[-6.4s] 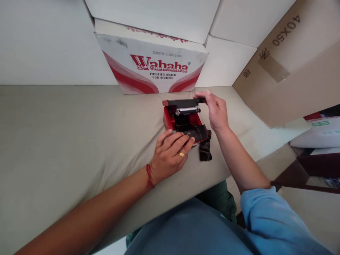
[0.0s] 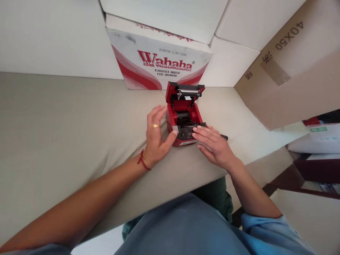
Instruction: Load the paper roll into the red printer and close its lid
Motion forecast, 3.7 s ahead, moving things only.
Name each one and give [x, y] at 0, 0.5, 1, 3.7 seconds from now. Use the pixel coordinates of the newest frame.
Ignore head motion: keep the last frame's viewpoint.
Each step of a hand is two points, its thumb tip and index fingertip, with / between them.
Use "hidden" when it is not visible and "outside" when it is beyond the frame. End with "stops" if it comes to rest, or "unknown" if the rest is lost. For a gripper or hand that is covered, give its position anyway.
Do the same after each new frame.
black paper roll with white core: [183, 118] [184, 117] [186, 122] [197, 114]
left hand: [176, 131]/[169, 108] [185, 142]/[197, 137] [186, 142]/[197, 137] [175, 130]/[167, 106]
right hand: [199, 144]/[189, 136] [219, 101]/[212, 89] [212, 96]/[197, 99] [202, 120]/[199, 114]

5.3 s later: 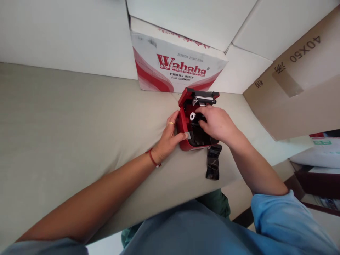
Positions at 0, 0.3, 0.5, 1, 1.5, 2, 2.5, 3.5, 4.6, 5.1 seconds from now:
black paper roll with white core: [198, 118] [196, 122] [194, 123] [198, 123] [197, 122] [198, 135] hidden hidden [197, 123] [195, 123]
right hand: [203, 121]/[194, 113] [199, 121]/[190, 113] [203, 132]/[195, 128] [207, 153]/[199, 141] [224, 90]/[212, 80] [219, 120]/[207, 112] [216, 126]/[207, 123] [216, 132]/[208, 126] [215, 123]/[208, 122] [198, 122]/[192, 118]

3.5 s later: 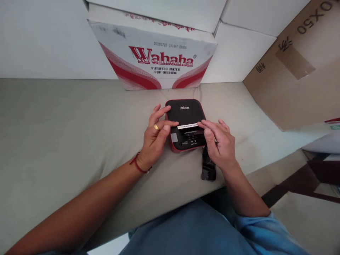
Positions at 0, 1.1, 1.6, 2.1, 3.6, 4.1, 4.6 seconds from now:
black paper roll with white core: hidden [184, 122] [186, 121] [219, 113] [214, 151] stops
black paper roll with white core: [208, 163] [208, 163] [208, 163] [208, 163] [188, 121] [182, 116] [176, 123]
left hand: [168, 128]/[178, 125] [175, 136]/[167, 110] stops
right hand: [205, 131]/[197, 125] [203, 121]/[197, 120] [189, 120]/[184, 115] [219, 118]/[221, 110] [195, 124]/[189, 114] [188, 114]/[181, 108] [195, 148]/[187, 142]

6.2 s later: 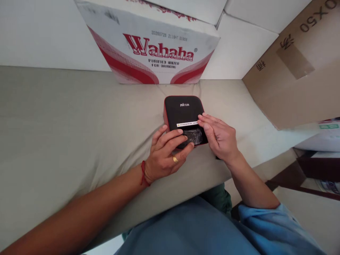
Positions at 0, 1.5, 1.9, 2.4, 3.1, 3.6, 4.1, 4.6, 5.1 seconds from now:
black paper roll with white core: [215, 153] [215, 153] [215, 153] [215, 153] [215, 153] [222, 137] [200, 129] [182, 115] [181, 124]
black paper roll with white core: [191, 136] [184, 121] [184, 123] [184, 122] [214, 157] [202, 163] stops
left hand: [183, 151]/[196, 149] [175, 135]/[165, 104] [173, 136]/[165, 105] [174, 134]/[165, 105] [173, 134]/[166, 105] [173, 134]/[166, 105] [174, 134]/[166, 105] [174, 134]/[166, 106] [170, 134]/[162, 110]
right hand: [205, 127]/[193, 123] [208, 138]/[194, 140] [194, 114]/[188, 115] [188, 120]/[182, 116] [216, 161]/[216, 154] [221, 134]/[219, 130] [204, 130]/[202, 121] [186, 116]/[179, 104] [199, 154]/[190, 144]

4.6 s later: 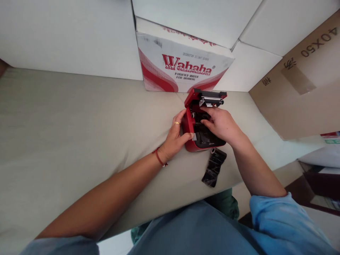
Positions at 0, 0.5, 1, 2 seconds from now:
black paper roll with white core: [200, 118] [202, 125] [203, 124] [207, 135]
left hand: [192, 135]/[187, 110] [191, 134]/[187, 113] [200, 149]/[214, 146] [197, 144]/[203, 127]
right hand: [203, 120]/[197, 109] [216, 153]/[208, 144] [238, 120]/[230, 106] [219, 130]/[209, 126]

